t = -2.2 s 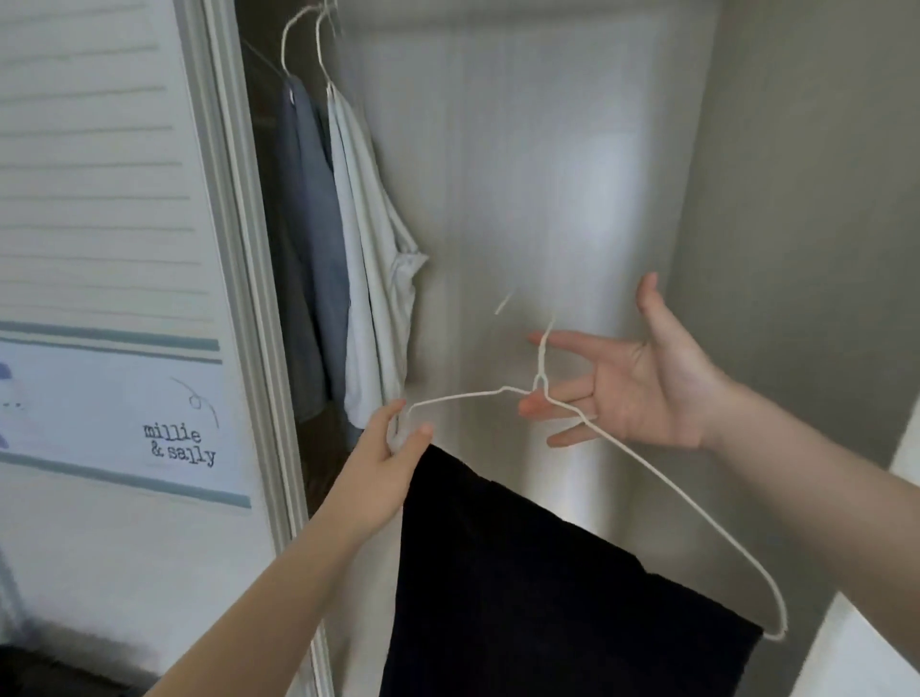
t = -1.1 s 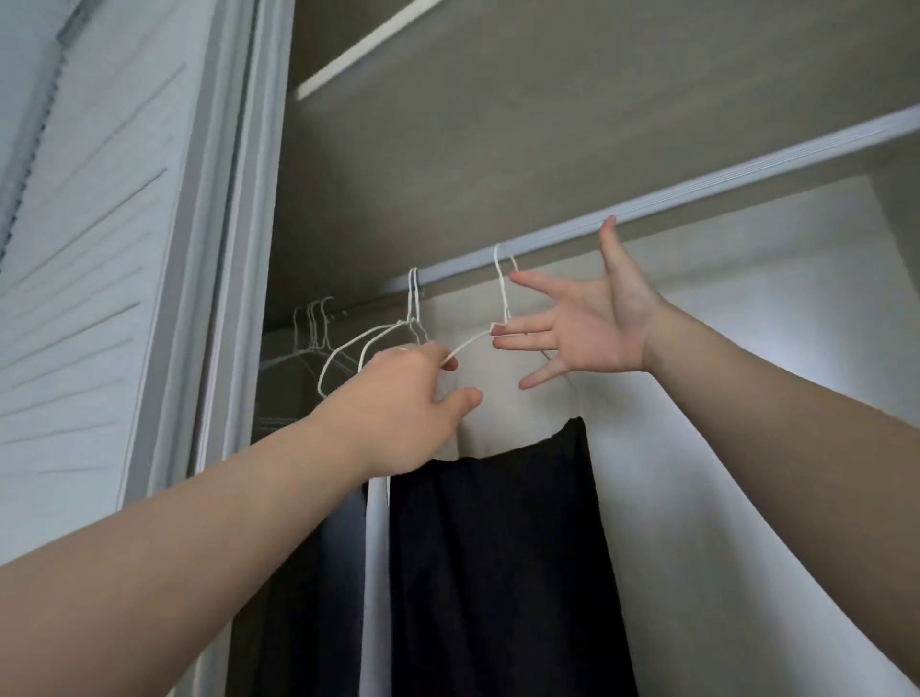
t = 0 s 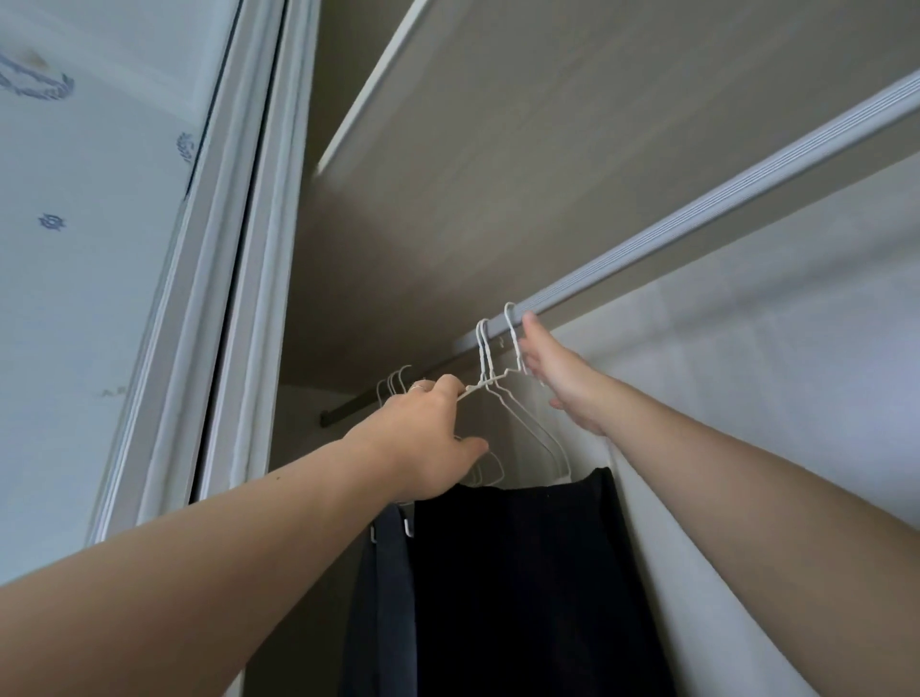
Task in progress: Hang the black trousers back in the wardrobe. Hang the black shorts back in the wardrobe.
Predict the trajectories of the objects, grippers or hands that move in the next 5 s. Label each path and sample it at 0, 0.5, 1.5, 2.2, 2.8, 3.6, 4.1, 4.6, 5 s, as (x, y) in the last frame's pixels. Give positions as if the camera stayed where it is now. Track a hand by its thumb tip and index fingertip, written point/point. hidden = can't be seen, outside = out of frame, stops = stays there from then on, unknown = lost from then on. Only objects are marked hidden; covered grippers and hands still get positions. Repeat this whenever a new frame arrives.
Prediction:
black trousers on a white hanger: (532, 596) (505, 602) hidden hidden hidden hidden hidden hidden hidden
left hand: (485, 439)/(465, 401) (484, 460)/(460, 389) unknown
right hand: (525, 309)/(520, 336) (491, 327)/(484, 371) unknown

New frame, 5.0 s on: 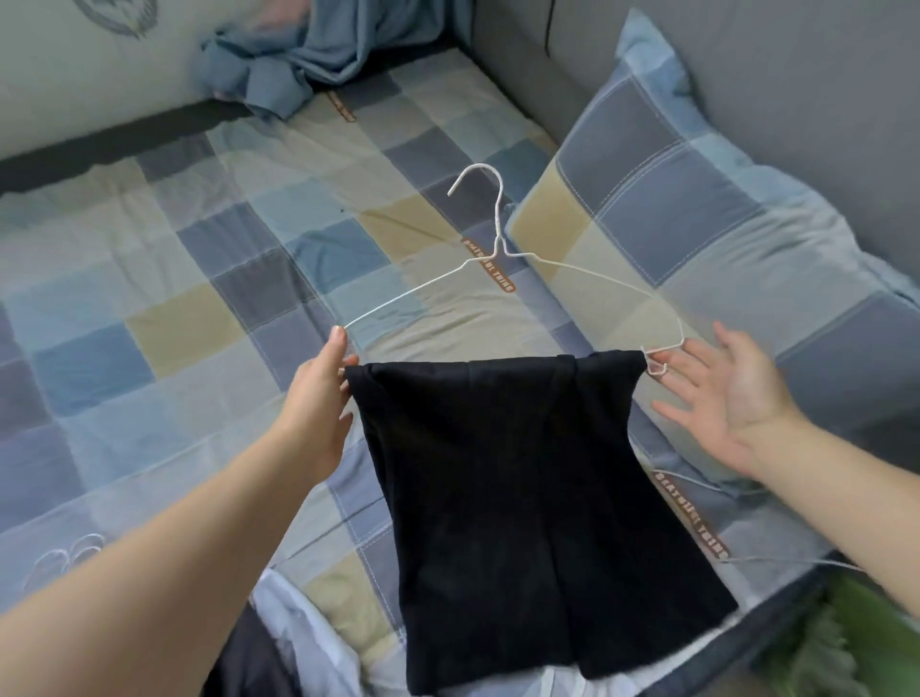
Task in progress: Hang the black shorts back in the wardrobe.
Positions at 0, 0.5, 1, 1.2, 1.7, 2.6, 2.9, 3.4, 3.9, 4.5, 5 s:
black shorts on a white hanger: (532, 510) outside hidden hidden hidden hidden hidden hidden hidden hidden hidden
left hand: (337, 328)/(352, 350) outside/(145, 668) unknown

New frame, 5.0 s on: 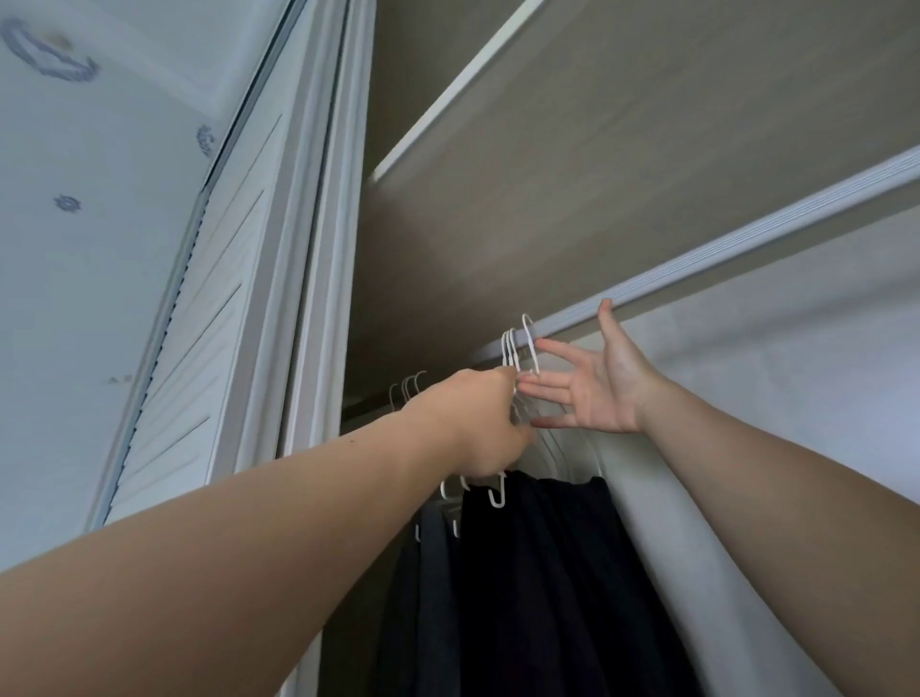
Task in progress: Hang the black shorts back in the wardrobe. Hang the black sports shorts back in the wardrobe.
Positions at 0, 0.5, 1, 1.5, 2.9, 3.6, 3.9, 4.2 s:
black shorts on a white hanger: (575, 596) (580, 609) (560, 617) outside stops
left hand: (532, 421)/(519, 386) (510, 443)/(509, 387) (490, 463)/(502, 394) (461, 517)/(440, 401) unknown
right hand: (608, 297)/(535, 343) (555, 339)/(546, 359) (533, 350)/(512, 388) (508, 425)/(506, 387) unknown

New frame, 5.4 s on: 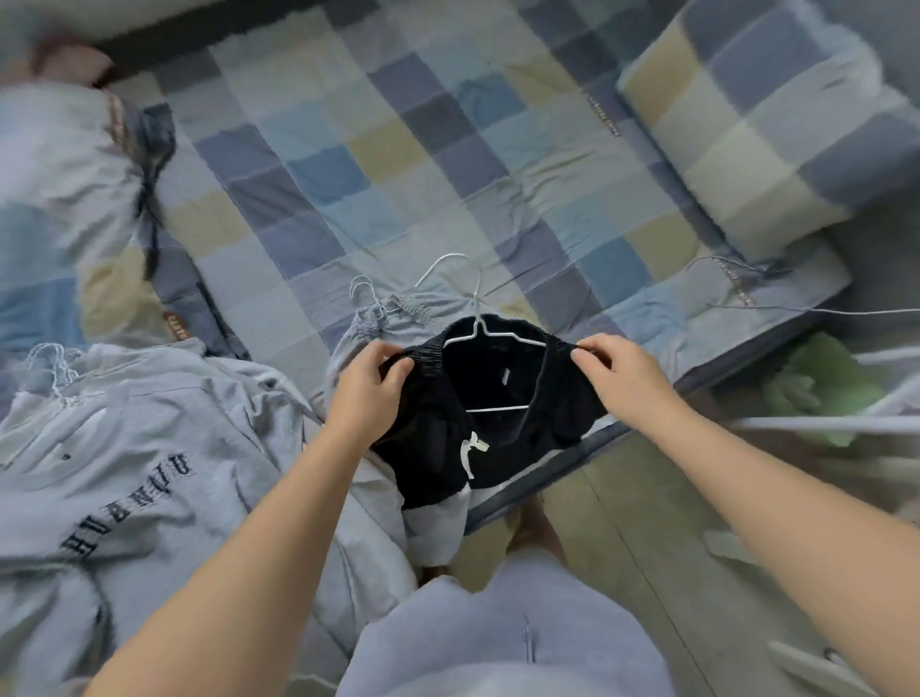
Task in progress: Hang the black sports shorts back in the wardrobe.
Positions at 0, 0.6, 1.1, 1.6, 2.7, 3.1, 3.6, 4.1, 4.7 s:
black sports shorts with white drawstring on a hanger: (482, 417) (825, 614) outside hidden hidden hidden hidden hidden hidden
left hand: (407, 358)/(405, 354) (792, 406)/(812, 409) unknown
right hand: (574, 349)/(571, 351) outside unknown

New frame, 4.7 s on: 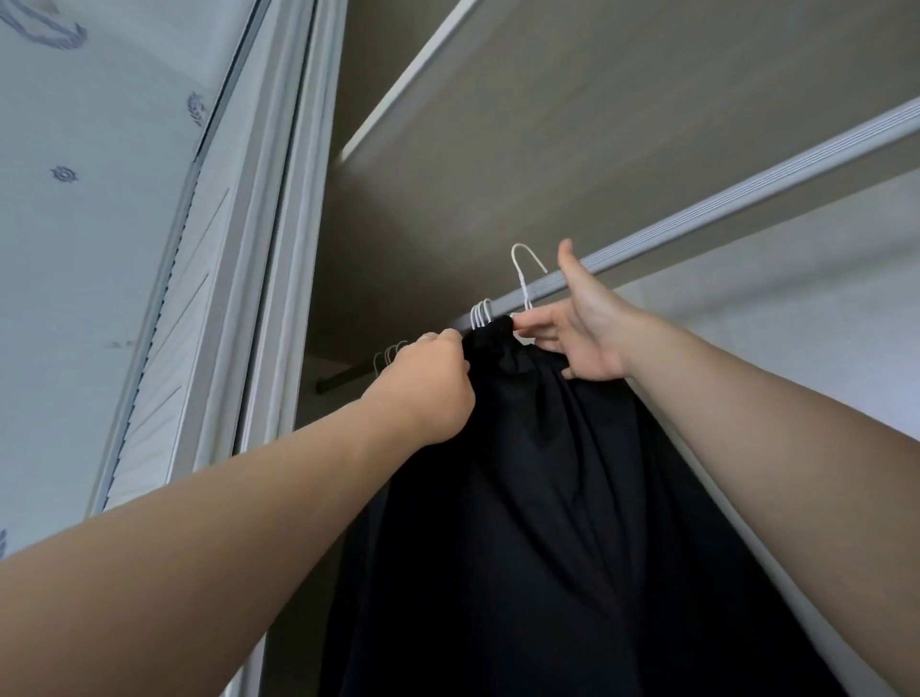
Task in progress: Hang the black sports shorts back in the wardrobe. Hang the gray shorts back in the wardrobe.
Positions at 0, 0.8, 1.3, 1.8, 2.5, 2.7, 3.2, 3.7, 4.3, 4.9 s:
black sports shorts with white drawstring on a hanger: (539, 525) (524, 529) (512, 535) (501, 554) outside outside hidden hidden hidden hidden
left hand: (461, 363)/(456, 369) (459, 390)/(465, 379) (431, 401)/(448, 372) (416, 417)/(428, 378) unknown
right hand: (555, 243)/(501, 339) (550, 285)/(519, 353) (492, 335)/(504, 331) (481, 358)/(490, 348) outside unknown

